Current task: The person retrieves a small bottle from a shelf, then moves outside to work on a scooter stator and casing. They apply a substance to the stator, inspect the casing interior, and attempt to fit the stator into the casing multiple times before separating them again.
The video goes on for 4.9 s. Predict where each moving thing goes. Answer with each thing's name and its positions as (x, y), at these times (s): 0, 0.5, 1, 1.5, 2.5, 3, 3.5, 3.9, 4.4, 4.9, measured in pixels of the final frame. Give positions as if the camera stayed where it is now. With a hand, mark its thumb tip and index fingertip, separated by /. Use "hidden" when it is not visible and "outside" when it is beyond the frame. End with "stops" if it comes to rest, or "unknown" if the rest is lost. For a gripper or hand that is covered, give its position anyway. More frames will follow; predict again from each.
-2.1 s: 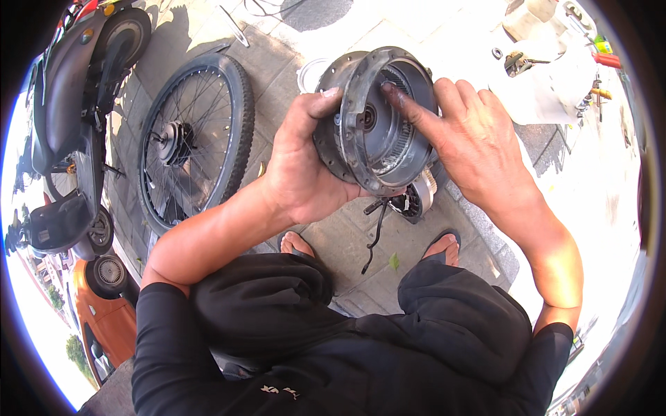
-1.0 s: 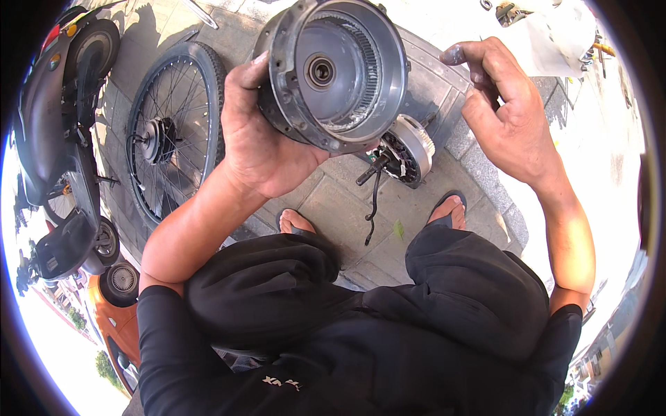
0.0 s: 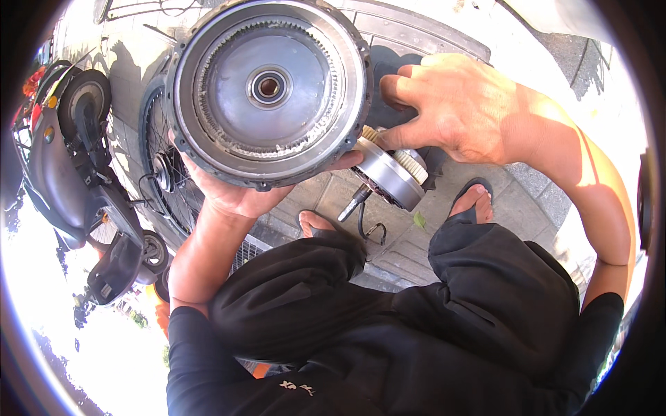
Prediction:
dark metal hub motor casing: (268, 92) (269, 90) (263, 85) (271, 94) (266, 136) (281, 148) (265, 137) (253, 122) (243, 121) (279, 110)
geared motor stator with axle and cable: (387, 170) (387, 170) (387, 170) (387, 170) (387, 170) (387, 170) (387, 170) (386, 176) (369, 152) (376, 167)
left hand: (181, 107)/(280, 67) (186, 106)/(285, 68) (181, 98)/(295, 58) (171, 119)/(283, 52) (191, 148)/(263, 109) (219, 165)/(287, 129) (191, 161)/(261, 109) (162, 166)/(244, 80) (133, 189)/(251, 47) (135, 143)/(319, 20)
right hand: (434, 132)/(390, 131) (439, 102)/(402, 87) (467, 143)/(425, 123) (463, 132)/(373, 58) (450, 181)/(407, 127) (394, 123)/(336, 88) (453, 180)/(400, 120) (426, 183)/(366, 113) (363, 150)/(382, 62) (400, 110)/(403, 64)

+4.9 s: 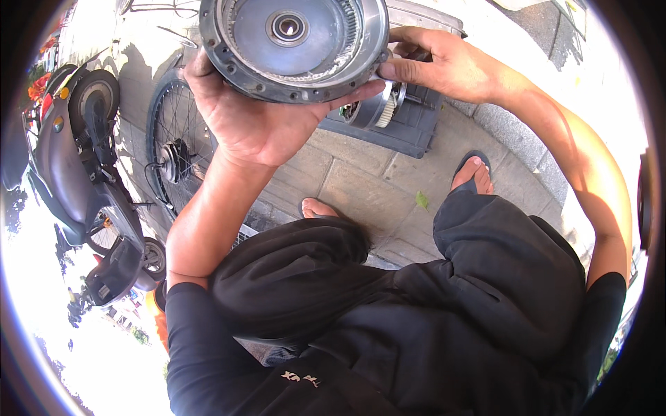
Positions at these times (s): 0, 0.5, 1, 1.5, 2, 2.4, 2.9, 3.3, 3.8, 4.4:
dark metal hub motor casing: (292, 40) (316, 35) (328, 33) (328, 29) (331, 26) (329, 26) (325, 25) (310, 28) (282, 32) (233, 60)
left hand: (177, 47)/outside (205, 26)/outside (224, 29)/outside (229, 21)/outside (229, 23)/outside (225, 21)/outside (210, 26)/outside (196, 33)/outside (180, 85)/(286, 8) (149, 82)/(257, 22)
right hand: (390, 69)/(391, 40) (432, 97)/(413, 82) (422, 107)/(408, 91) (428, 100)/(408, 95) (440, 108)/(421, 101) (436, 112)/(417, 92) (436, 116)/(410, 92) (455, 108)/(429, 80) (431, 82)/(382, 20) (401, 133)/(266, 46)

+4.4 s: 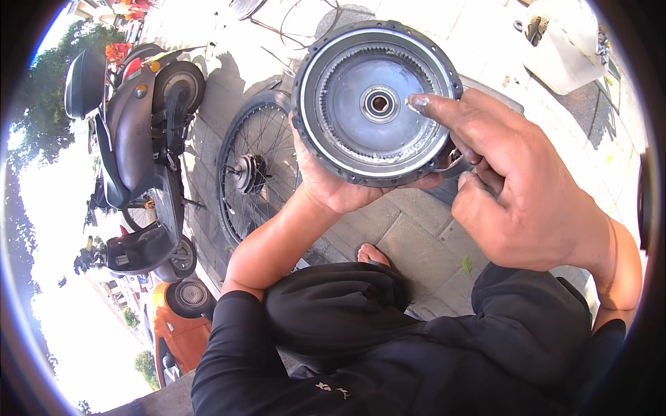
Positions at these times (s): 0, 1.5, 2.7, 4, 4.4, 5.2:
dark metal hub motor casing: (378, 103) (357, 124) (367, 121) (320, 120) (309, 140) (312, 147)
geared motor stator with axle and cable: (452, 161) (452, 161) (452, 161) (452, 161) (456, 153) (466, 156)
left hand: (306, 90)/(398, 82) (270, 136)/(345, 103) (300, 123)/(371, 123) (226, 130)/(295, 76) (220, 128)/(275, 74) (243, 130)/(297, 86)
right hand: (490, 177)/(433, 106) (430, 198)/(393, 147) (367, 156)/(335, 137) (455, 92)/(458, 75) (430, 126)/(451, 114) (459, 119)/(497, 124)

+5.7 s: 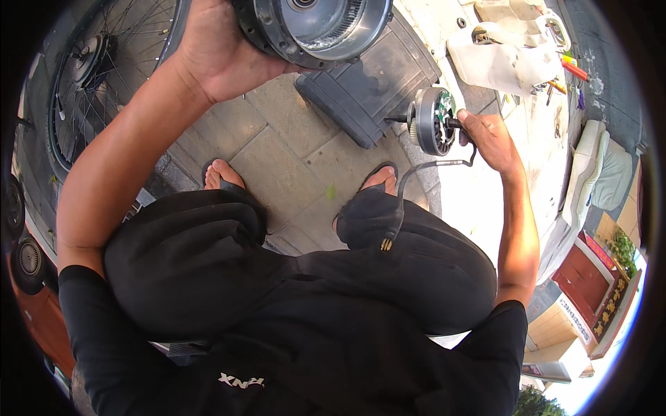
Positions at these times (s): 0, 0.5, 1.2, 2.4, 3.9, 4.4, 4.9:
dark metal hub motor casing: (312, 25) (334, 38) (342, 39) (353, 30) (359, 49) (362, 50) (356, 59)
geared motor stator with axle and cable: (433, 122) (480, 149) (492, 138) (494, 108) (418, 77) (427, 81) (415, 85)
left hand: outside outside outside outside/(366, 4) outside/(377, 34) outside/(377, 32) outside/(375, 41)
right hand: (461, 113)/(464, 141) (515, 156)/(488, 147) (520, 148)/(497, 125) (531, 127)/(505, 105) (468, 93)/(438, 120) (480, 97)/(451, 126) (472, 103)/(448, 132)

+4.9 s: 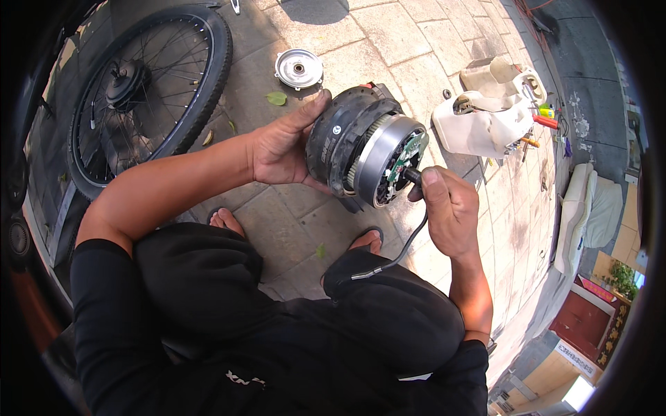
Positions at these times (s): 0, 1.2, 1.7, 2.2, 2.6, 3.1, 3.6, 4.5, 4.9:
dark metal hub motor casing: (347, 138) (363, 124) (359, 103) (357, 109) (369, 116) (350, 126) (333, 136) (357, 167) (373, 160)
geared motor stator with axle and cable: (389, 160) (401, 147) (393, 131) (389, 138) (395, 141) (373, 149) (355, 156) (376, 181) (391, 182)
left hand: (323, 82)/(364, 122) (324, 111)/(371, 108) (323, 61)/(386, 87) (320, 77)/(377, 92) (330, 89)/(384, 105) (327, 77)/(375, 105) (317, 94)/(354, 116) (354, 127)/(340, 163) (351, 134)/(339, 140)
right hand: (431, 172)/(416, 196) (439, 156)/(413, 190) (431, 154)/(406, 178) (425, 153)/(401, 180) (422, 152)/(397, 183) (398, 165)/(388, 182) (375, 175)/(366, 194) (386, 185)/(376, 202) (395, 184)/(384, 199)

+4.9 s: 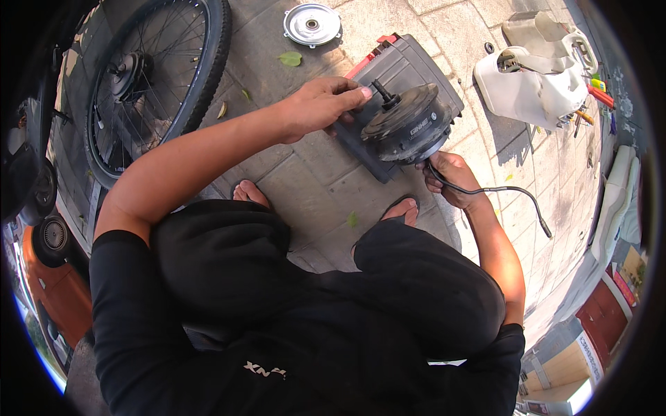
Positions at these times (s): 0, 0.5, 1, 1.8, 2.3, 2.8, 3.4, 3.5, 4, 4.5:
dark metal hub motor casing: (406, 122) (409, 132) (413, 143) (411, 130) (405, 123) (404, 123) (406, 123) (407, 124) (406, 122) (454, 139)
geared motor stator with axle and cable: (427, 148) (418, 151) (402, 172) (405, 155) (405, 148) (404, 147) (407, 147) (407, 147) (405, 148) (416, 145)
left hand: (374, 95)/(364, 101) (429, 113)/(390, 121) (436, 158)/(389, 107) (434, 122)/(398, 113) (434, 113)/(402, 107) (438, 114)/(404, 104) (439, 111)/(410, 107) (441, 112)/(411, 108) (428, 113)/(400, 110) (420, 183)/(444, 69)
right hand: (432, 150)/(419, 167) (433, 150)/(411, 169) (409, 180)/(400, 186) (395, 174)/(394, 173) (398, 177)/(395, 178) (415, 173)/(394, 171) (410, 170)/(394, 172) (411, 170)/(394, 172) (392, 162)/(385, 166) (412, 168)/(420, 139)

